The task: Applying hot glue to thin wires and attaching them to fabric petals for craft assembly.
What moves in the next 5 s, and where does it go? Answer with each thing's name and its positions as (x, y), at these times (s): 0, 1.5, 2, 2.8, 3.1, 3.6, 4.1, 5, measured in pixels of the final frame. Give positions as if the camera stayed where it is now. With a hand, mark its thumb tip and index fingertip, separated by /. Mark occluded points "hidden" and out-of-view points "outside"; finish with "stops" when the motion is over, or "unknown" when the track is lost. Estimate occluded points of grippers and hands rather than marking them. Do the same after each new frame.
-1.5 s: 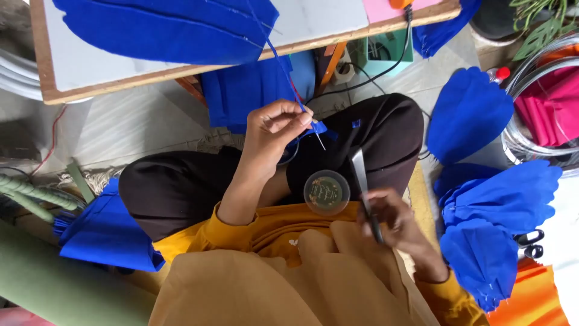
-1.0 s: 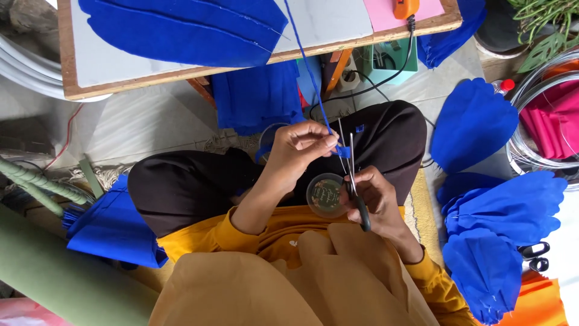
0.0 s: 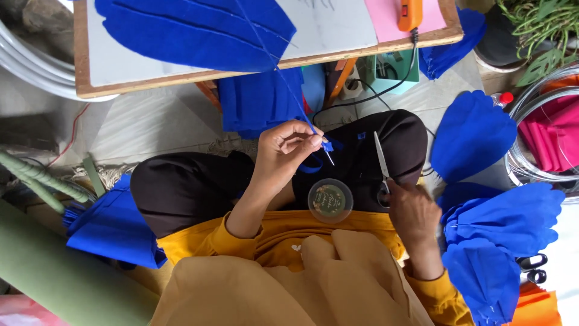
blue fabric-wrapped wire: (279, 72) (307, 72) (256, 75) (229, 78) (246, 106) (237, 118) (241, 119) (205, 150)
black-handled scissors: (385, 174) hidden (339, 184) stops
left hand: (321, 139)/(316, 135) (326, 148)/(321, 147) (323, 142)/(317, 141) (318, 142)/(312, 142) (312, 140)/(308, 144) (311, 135)/(310, 143) (316, 142)/(309, 147) (310, 149)/(310, 147)
right hand: (392, 196)/(390, 188) (334, 152)/(333, 158) (364, 165)/(369, 151) (340, 165)/(320, 143) (349, 156)/(319, 140) (357, 159)/(321, 157) (340, 155)/(314, 141) (316, 141)/(314, 156)

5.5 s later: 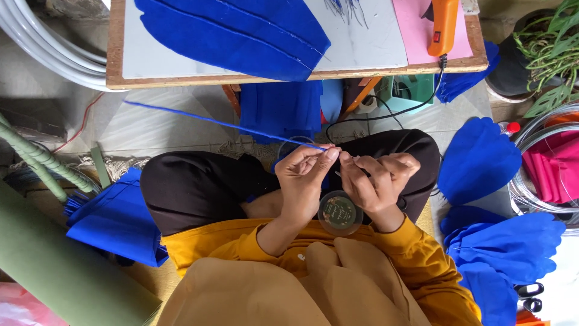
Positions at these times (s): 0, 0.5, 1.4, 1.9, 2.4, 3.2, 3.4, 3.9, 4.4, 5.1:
blue fabric-wrapped wire: (240, 128) (220, 131) (283, 82) (300, 82) (296, 84) (221, 49) (225, 48) (228, 42) (227, 44) (220, 47)
orange hot glue gun: (443, 20) (443, 20) (443, 20) (443, 20) (443, 20) (423, 65) (403, 119) (383, 141) (380, 144) (378, 144)
left hand: (336, 153)/(331, 156) (323, 146)/(321, 147) (323, 144)/(327, 133) (326, 148)/(328, 132) (322, 144)/(323, 128) (277, 92)/(275, 80) (283, 91)/(282, 80) (296, 94)/(298, 88) stops
right hand: (343, 150)/(344, 164) (353, 164)/(355, 174) (332, 155)/(331, 154) (337, 154)/(332, 158) (454, 74)/(465, 58) (415, 98)/(409, 80) (393, 141)/(399, 112) (374, 157)/(384, 147) (373, 161)/(385, 149) (370, 162)/(382, 148)

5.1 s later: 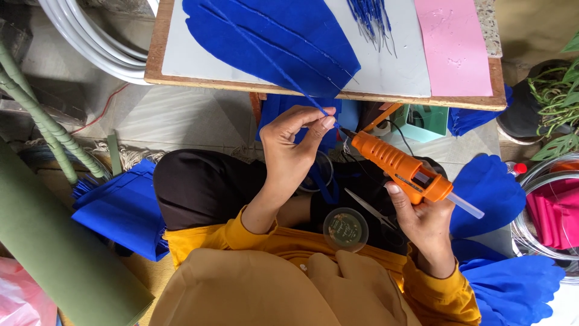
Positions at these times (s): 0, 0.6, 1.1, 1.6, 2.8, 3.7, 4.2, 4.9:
blue fabric-wrapped wire: (267, 59) (267, 57) (264, 57) (251, 61) (245, 63) (290, 66) (280, 67) (254, 103)
orange hot glue gun: (406, 170) (407, 171) (405, 172) (433, 170) (480, 30) stops
left hand: (329, 115)/(334, 109) (332, 116)/(335, 110) (331, 117)/(334, 111) (328, 115)/(327, 110) (334, 127)/(335, 117) (344, 141)/(348, 133) (342, 142)/(343, 133) (331, 130)/(328, 127)
right hand: (388, 184)/(402, 172) (390, 182)/(401, 172) (390, 183)/(400, 174) (420, 189)/(418, 166) (373, 140)/(375, 130) (361, 148)/(353, 149) (371, 157)/(349, 145) (343, 182)/(325, 177)

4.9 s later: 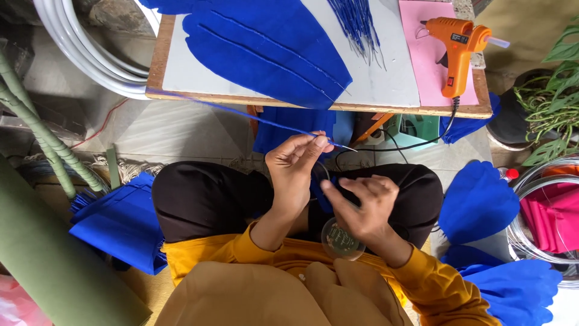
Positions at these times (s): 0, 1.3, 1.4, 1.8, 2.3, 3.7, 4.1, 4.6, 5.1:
blue fabric-wrapped wire: (251, 117) (277, 86) (281, 86) (285, 83) (302, 30) (276, 68) (238, 90) (246, 93) (269, 91)
left hand: (324, 140)/(321, 138) (329, 148)/(327, 139) (331, 150)/(329, 140) (329, 155)/(328, 139) (279, 181)/(277, 181) (291, 150)/(297, 142) (287, 137)/(291, 132) (283, 139)/(288, 137) (299, 156)/(300, 145)
right hand: (337, 189)/(320, 184) (372, 159)/(353, 145) (354, 163)/(348, 152) (338, 166)/(343, 158) (353, 71)/(352, 67) (325, 145)/(323, 137) (311, 175)/(307, 162) (308, 177)/(302, 168) (308, 174)/(305, 163)

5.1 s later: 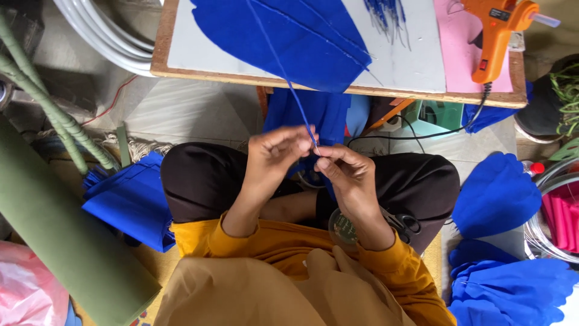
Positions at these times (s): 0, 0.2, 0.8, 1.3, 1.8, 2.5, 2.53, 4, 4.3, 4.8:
blue fabric-wrapped wire: (280, 68) (273, 75) (176, 115) (185, 118) (245, 156) (293, 187) (292, 185) (347, 95) (349, 78) (374, 74)
small blue fabric scrap: hidden hidden (358, 170) (356, 165) (360, 160) (352, 135) (352, 136) (336, 123) (331, 118) (318, 146)
left hand: (310, 142)/(312, 130) (308, 155)/(310, 146) (211, 157)/(210, 146) (227, 183)/(212, 163) (218, 171)/(219, 142) (303, 161)/(312, 151) (303, 159)/(312, 148) (287, 165)/(294, 144) (313, 179)/(316, 170) (309, 163)/(305, 145)
right hand: (318, 161)/(316, 149) (307, 166)/(309, 155) (363, 161)/(367, 159) (347, 176)/(352, 173) (341, 168)/(360, 168) (347, 137)/(342, 122) (347, 137)/(342, 120) (343, 111)/(338, 113) (338, 105)/(332, 106) (319, 138)/(329, 138)

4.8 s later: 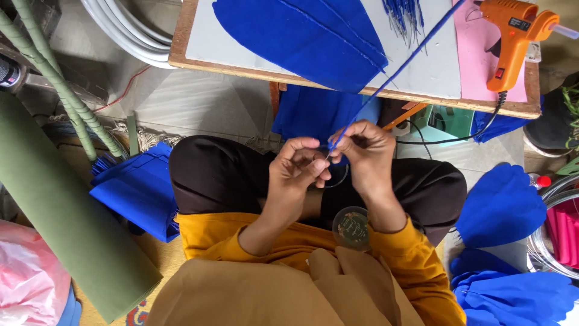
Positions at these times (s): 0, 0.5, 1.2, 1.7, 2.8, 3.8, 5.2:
blue fabric-wrapped wire: (394, 76) (386, 70) (344, 58) (357, 38) (372, 44) (376, 46) (382, 45)
orange hot glue gun: (517, 31) (517, 31) (517, 31) (516, 35) (420, 159) (419, 168) (420, 165)
small blue fabric scrap: (332, 145) (325, 150) (330, 148) (344, 132) (343, 130) (345, 132) (345, 135)
left hand: (322, 162)/(319, 144) (321, 153)/(321, 143) (332, 157)/(330, 150) (339, 141)/(339, 133) (342, 137)/(341, 134) (344, 139)/(343, 135) (342, 141)/(345, 137)
right hand: (333, 137)/(343, 138) (332, 152)/(342, 128) (333, 148)/(348, 117) (490, 55)/(503, 63) (394, 164)/(402, 164) (393, 176)/(408, 170) (400, 176)/(411, 171)

